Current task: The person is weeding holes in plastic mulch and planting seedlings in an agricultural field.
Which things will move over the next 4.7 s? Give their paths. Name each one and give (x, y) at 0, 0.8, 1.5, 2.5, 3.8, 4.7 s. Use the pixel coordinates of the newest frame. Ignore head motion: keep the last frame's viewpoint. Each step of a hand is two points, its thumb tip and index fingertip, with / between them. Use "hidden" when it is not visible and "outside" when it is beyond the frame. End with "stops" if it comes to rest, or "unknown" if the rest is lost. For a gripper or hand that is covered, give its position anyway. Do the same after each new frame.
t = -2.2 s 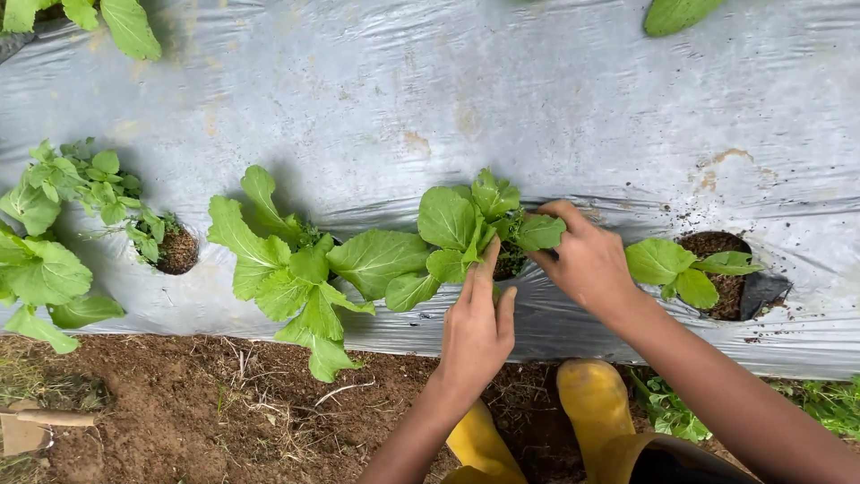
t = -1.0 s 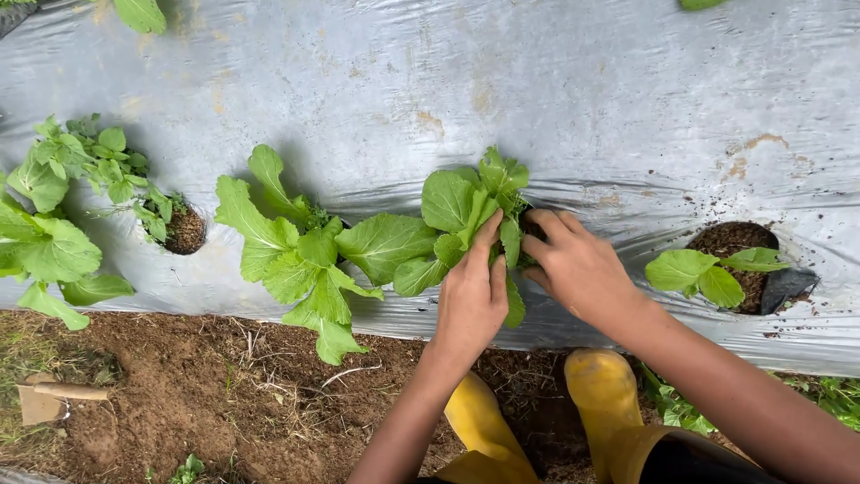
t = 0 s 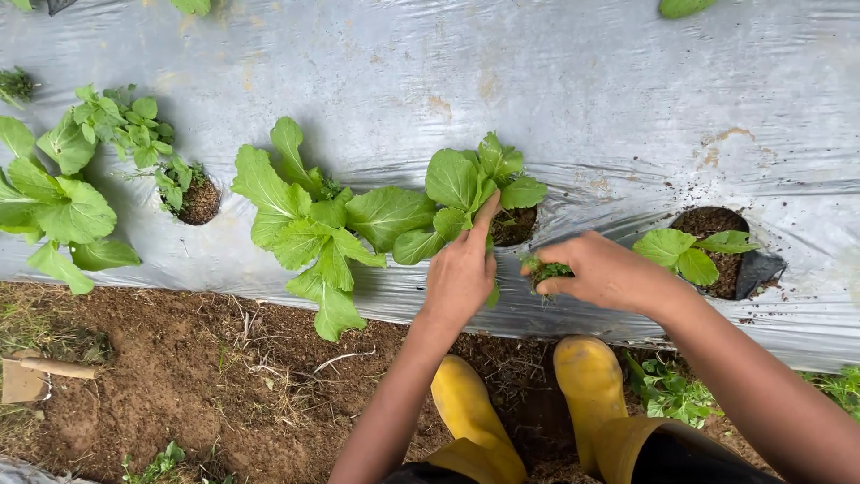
small feathery weed tuft: (548, 273) (507, 357) stops
left hand: (486, 258)/(492, 194) (477, 256)/(496, 199) (475, 254)/(502, 206) (489, 248)/(508, 205) (493, 231)/(460, 187) (495, 238)/(460, 191)
right hand: (530, 290)/(533, 266) (518, 236)/(516, 236) (504, 308)/(503, 302) (520, 239)/(516, 244) (515, 179)/(518, 177) (493, 194)/(496, 203)

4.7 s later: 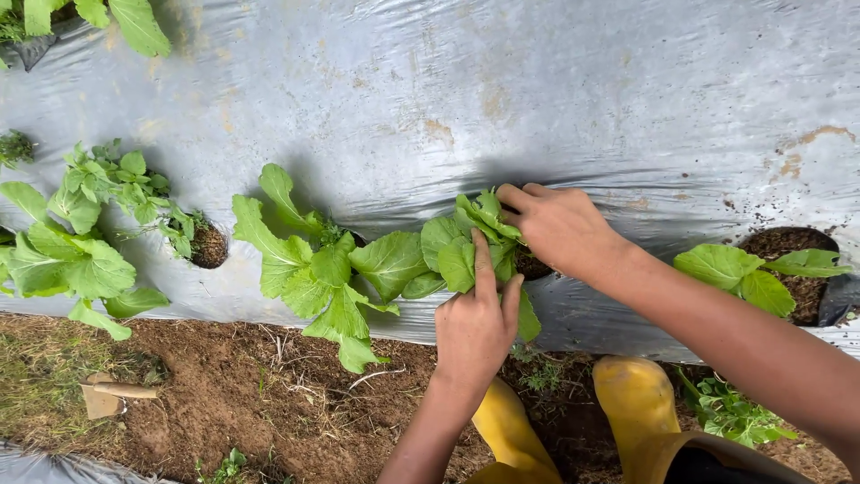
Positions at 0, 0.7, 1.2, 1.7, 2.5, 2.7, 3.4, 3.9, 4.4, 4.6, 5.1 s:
bunch of feathery green weeds: hidden (551, 187) (488, 241) (541, 197) (530, 188) (518, 242) (509, 236) (562, 235) (553, 388) stops
left hand: (516, 283)/(472, 232) (496, 276)/(513, 230) (486, 289)/(500, 254) (486, 302)/(502, 266) (484, 302)/(501, 264) (499, 297)/(502, 272) (506, 316)/(508, 288) (500, 328)/(498, 298) (484, 334)/(472, 304) (516, 334)/(510, 315) (525, 290)/(504, 232)
right hand: (513, 218)/(517, 227) (572, 205)/(562, 187) (513, 222)/(505, 228) (558, 199)/(541, 193) (533, 210)/(554, 209) (549, 224)/(522, 222) (552, 235)/(531, 232) (580, 276)/(580, 258) (600, 273)/(584, 257) (561, 223)/(553, 222) (544, 212)/(531, 205)

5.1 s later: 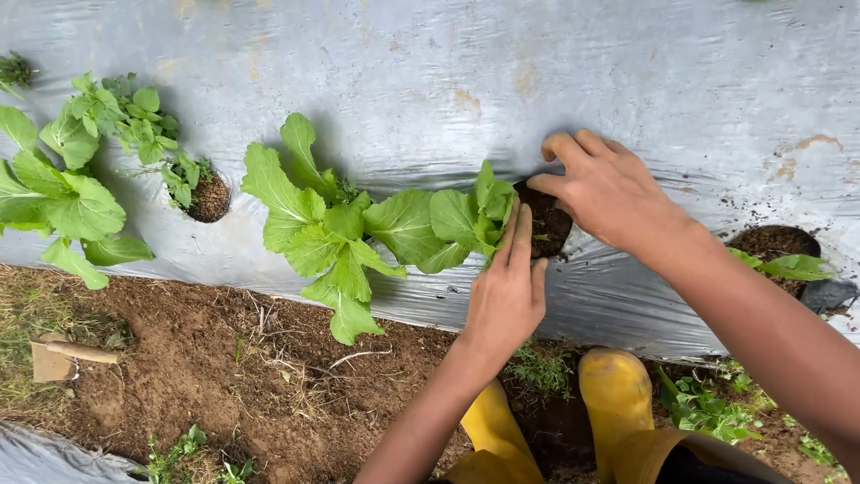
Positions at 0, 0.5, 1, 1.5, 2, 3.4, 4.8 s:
left hand: (540, 261)/(527, 202) (538, 278)/(519, 223) (542, 279)/(520, 228) (482, 275)/(454, 250) (576, 286)/(596, 266) (542, 323)/(519, 256) outside
right hand: (560, 195)/(549, 186) (542, 179)/(547, 185) (569, 199)/(564, 191) (607, 306)/(578, 280) (610, 158)/(603, 150) (565, 413)/(570, 420) outside

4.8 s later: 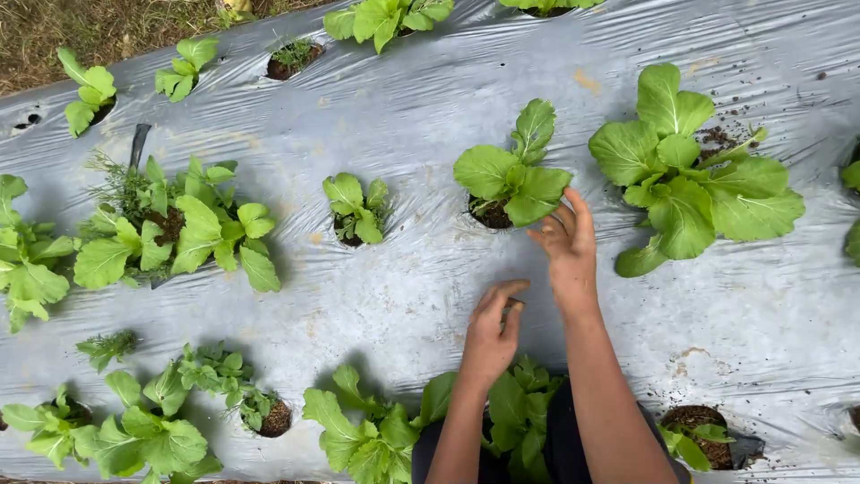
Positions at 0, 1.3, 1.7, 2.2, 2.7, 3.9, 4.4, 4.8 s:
thin weed sprig with soil-covered roots: hidden (555, 184) (552, 179) (584, 172) (574, 181) (504, 452) outside hidden
left hand: (517, 305)/(526, 282) (504, 215)/(490, 178) (483, 223)/(479, 212) (527, 203)/(489, 156) (529, 216)/(542, 203) outside outside outside/(394, 445)
right hand: (549, 235)/(568, 194) (548, 179)/(546, 176) (570, 172)/(569, 172) (600, 168)/(602, 167) (591, 168)/(593, 168) (510, 445)/(507, 443) outside outside

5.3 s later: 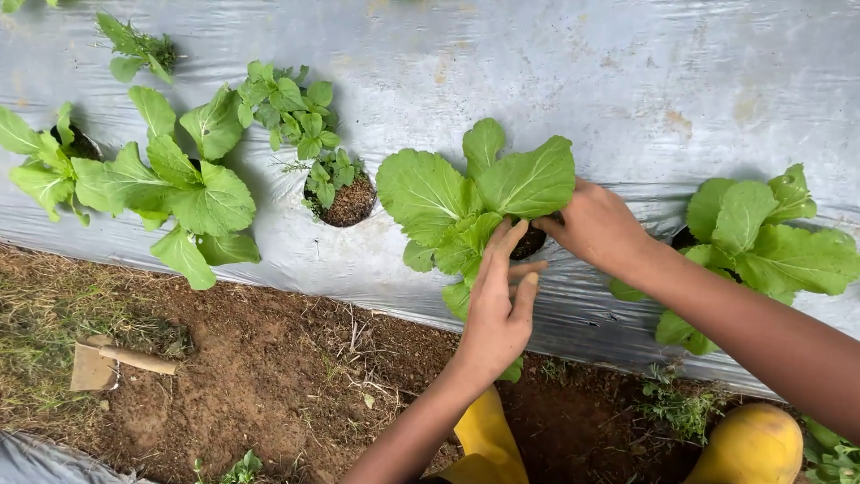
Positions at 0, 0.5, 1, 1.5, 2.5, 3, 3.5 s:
left hand: (527, 279)/(520, 223) (544, 269)/(565, 237) (519, 268)/(501, 220) (499, 258)/(476, 212) (493, 265)/(469, 219) stops
right hand: (544, 225)/(545, 222) (527, 203)/(519, 196) (551, 212)/(542, 201) (505, 215)/(496, 207) (528, 222)/(517, 222) (527, 232)/(506, 229) (510, 228)/(504, 228)

